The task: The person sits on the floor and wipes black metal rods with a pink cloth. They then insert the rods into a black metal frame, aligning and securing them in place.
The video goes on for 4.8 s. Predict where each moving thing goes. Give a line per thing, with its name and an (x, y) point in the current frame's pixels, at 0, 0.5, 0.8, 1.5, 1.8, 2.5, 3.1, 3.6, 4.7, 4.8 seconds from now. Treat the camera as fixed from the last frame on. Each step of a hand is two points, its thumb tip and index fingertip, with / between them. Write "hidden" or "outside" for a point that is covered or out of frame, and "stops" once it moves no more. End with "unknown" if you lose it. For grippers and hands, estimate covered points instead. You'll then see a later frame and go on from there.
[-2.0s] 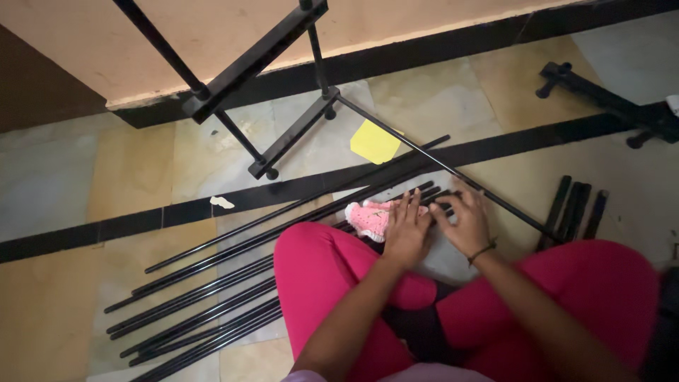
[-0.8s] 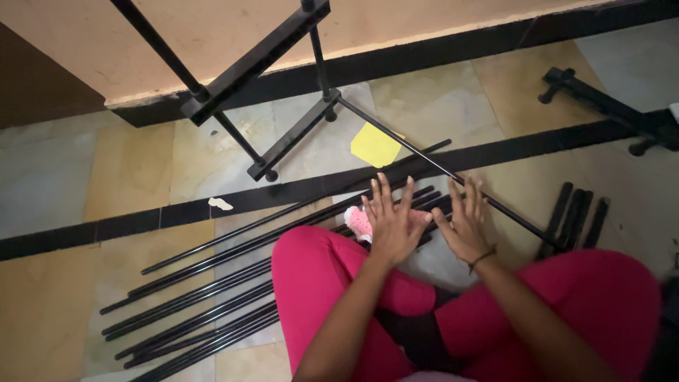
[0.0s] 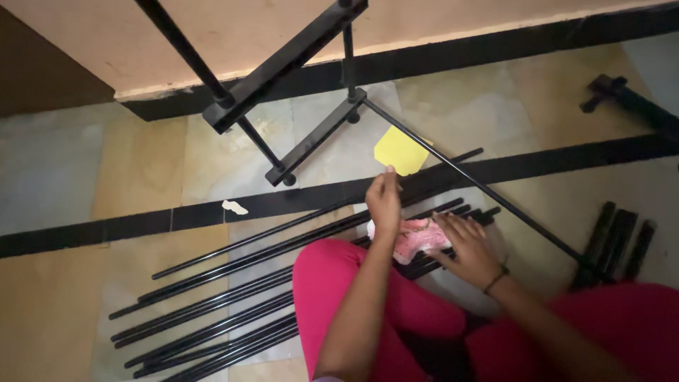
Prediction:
pink crocheted cloth with white edge: (416, 239) (404, 211) (388, 210) (304, 187) (307, 171) (320, 128) (309, 137) (335, 113) (346, 89) (345, 87)
left hand: (391, 169)/(400, 187) (317, 159)/(321, 169) (269, 141)/(228, 146) (265, 140)/(260, 140) (265, 140)/(261, 139) (268, 141)/(263, 139) (268, 142)/(262, 140) (267, 138)/(262, 137) stops
right hand: (430, 252)/(438, 215) (431, 221)/(438, 208) (414, 194)/(403, 187) (286, 172)/(282, 149) (310, 146)/(307, 131) (315, 142)/(311, 124) (292, 168)/(284, 148) (348, 136)/(342, 117) (368, 96)/(363, 87) (371, 100)/(365, 88)

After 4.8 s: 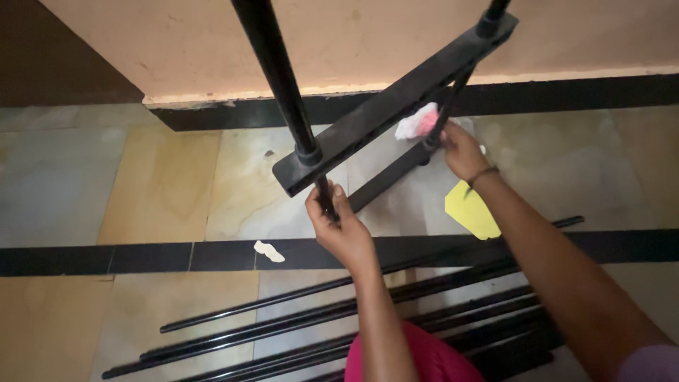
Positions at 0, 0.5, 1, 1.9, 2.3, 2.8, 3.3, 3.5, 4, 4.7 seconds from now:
pink crocheted cloth with white edge: (423, 123) (406, 198) (428, 168) (332, 118) (466, 55) (632, 15) (503, 40) (508, 72) (460, 70) (376, 189)
right hand: (446, 138)/(439, 123) (434, 198)/(416, 173) (413, 191)/(405, 168) (340, 146)/(327, 117) (462, 82)/(437, 45) (642, 21)/outside (499, 65)/(526, 15) (487, 92)/(506, 62) (439, 91)/(457, 30) (370, 208)/(376, 157)

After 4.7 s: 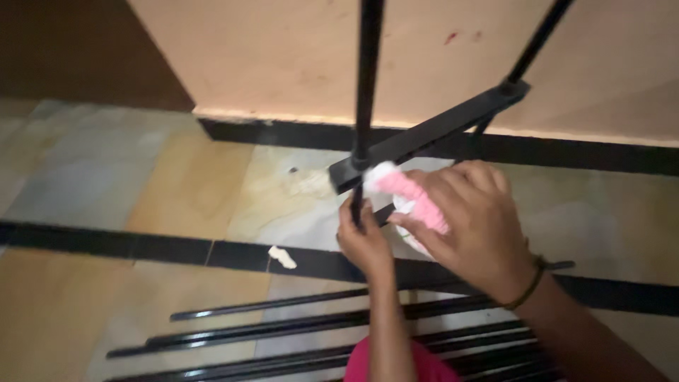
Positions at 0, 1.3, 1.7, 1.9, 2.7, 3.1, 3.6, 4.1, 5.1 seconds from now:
pink crocheted cloth with white edge: (412, 202) (423, 179) (442, 230) (419, 164) (422, 262) (408, 249) (394, 270) (334, 213) (368, 269)
left hand: (367, 204)/(357, 195) (367, 202)/(356, 195) (366, 209)/(361, 194) (370, 206)/(361, 196) (364, 212)/(356, 198) (352, 209)/(343, 200) (396, 253)/(385, 226) (319, 168)/(305, 159) (347, 229)/(341, 219)
right hand: (404, 217)/(416, 175) (418, 182)/(422, 153) (443, 196)/(444, 185) (417, 141)/(422, 128) (412, 245)/(398, 234) (418, 216)/(417, 204) (399, 225)/(396, 206) (388, 162)/(383, 134) (385, 166)/(388, 135)

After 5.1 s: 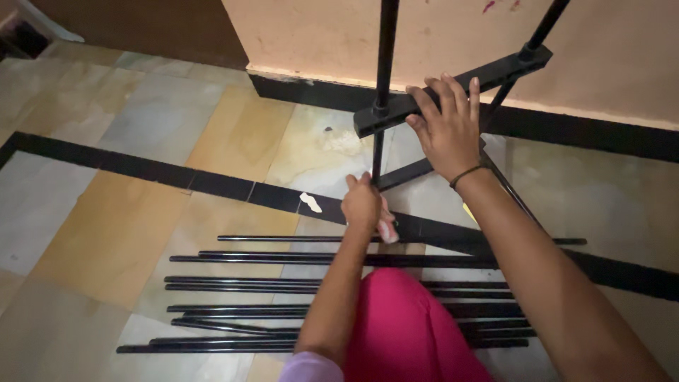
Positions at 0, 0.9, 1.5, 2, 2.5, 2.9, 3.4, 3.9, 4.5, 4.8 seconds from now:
pink crocheted cloth with white edge: (384, 221) (401, 218) (395, 250) (373, 245) (373, 245) (373, 245) (466, 198) (481, 174) (454, 212) (447, 171)
left hand: (369, 185)/(365, 176) (395, 194)/(378, 180) (394, 236)/(391, 222) (463, 180)/(454, 166) (379, 165)/(355, 160) (384, 153)/(380, 150) (385, 149)/(382, 145) stops
right hand: (406, 118)/(411, 90) (404, 122)/(409, 95) (409, 123)/(414, 94) (407, 121)/(415, 87) (403, 125)/(413, 93) (423, 179)/(444, 172) (503, 188)/(515, 187) (487, 146)/(486, 135) (472, 190)/(472, 172) (464, 161)/(475, 140)

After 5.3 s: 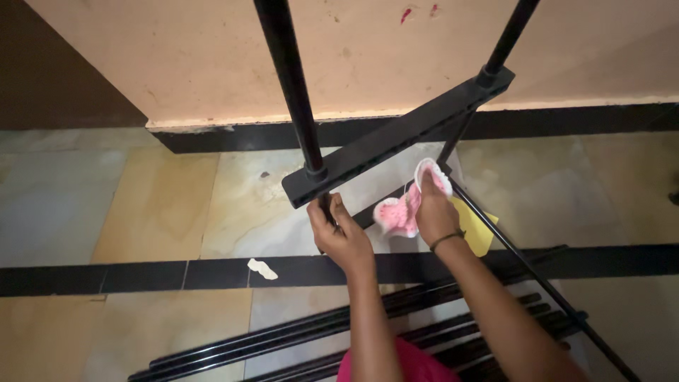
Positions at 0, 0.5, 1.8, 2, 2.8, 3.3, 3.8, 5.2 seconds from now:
pink crocheted cloth with white edge: (412, 204) (398, 247) stops
long black metal rod: (533, 272) (533, 272) (541, 286) (542, 281) (556, 276) (554, 278) (557, 276) (547, 270)
left hand: (334, 204)/(327, 195) (334, 201)/(329, 198) (420, 194)/(395, 195) (421, 194)/(396, 195) (421, 190)/(397, 192) stops
right hand: (424, 198)/(428, 176) (454, 241)/(460, 218) (482, 223)/(485, 232) (484, 222)/(485, 243) (487, 227)/(502, 229) (497, 218)/(511, 242) (481, 231)/(492, 215) (492, 220)/(495, 217)

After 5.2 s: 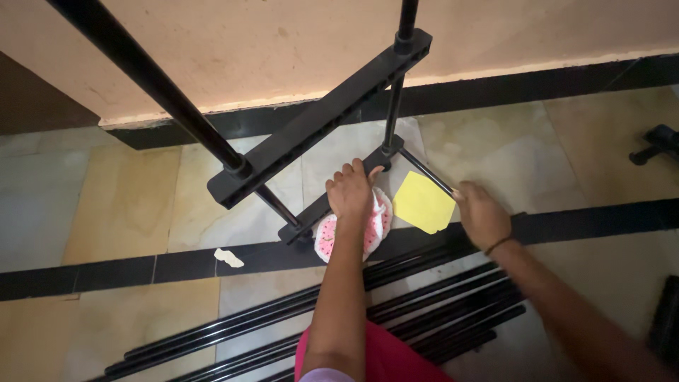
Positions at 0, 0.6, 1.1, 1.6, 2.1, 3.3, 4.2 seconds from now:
long black metal rod: (505, 242) (504, 237) (510, 245) (508, 239) (506, 247) (563, 271) (536, 262)
right hand: (454, 195)/(459, 192) (447, 193)/(460, 207) (450, 207)/(460, 199) (459, 198)/(470, 215) (459, 217)/(472, 215) (549, 274)/(553, 275) (530, 267)/(533, 264)

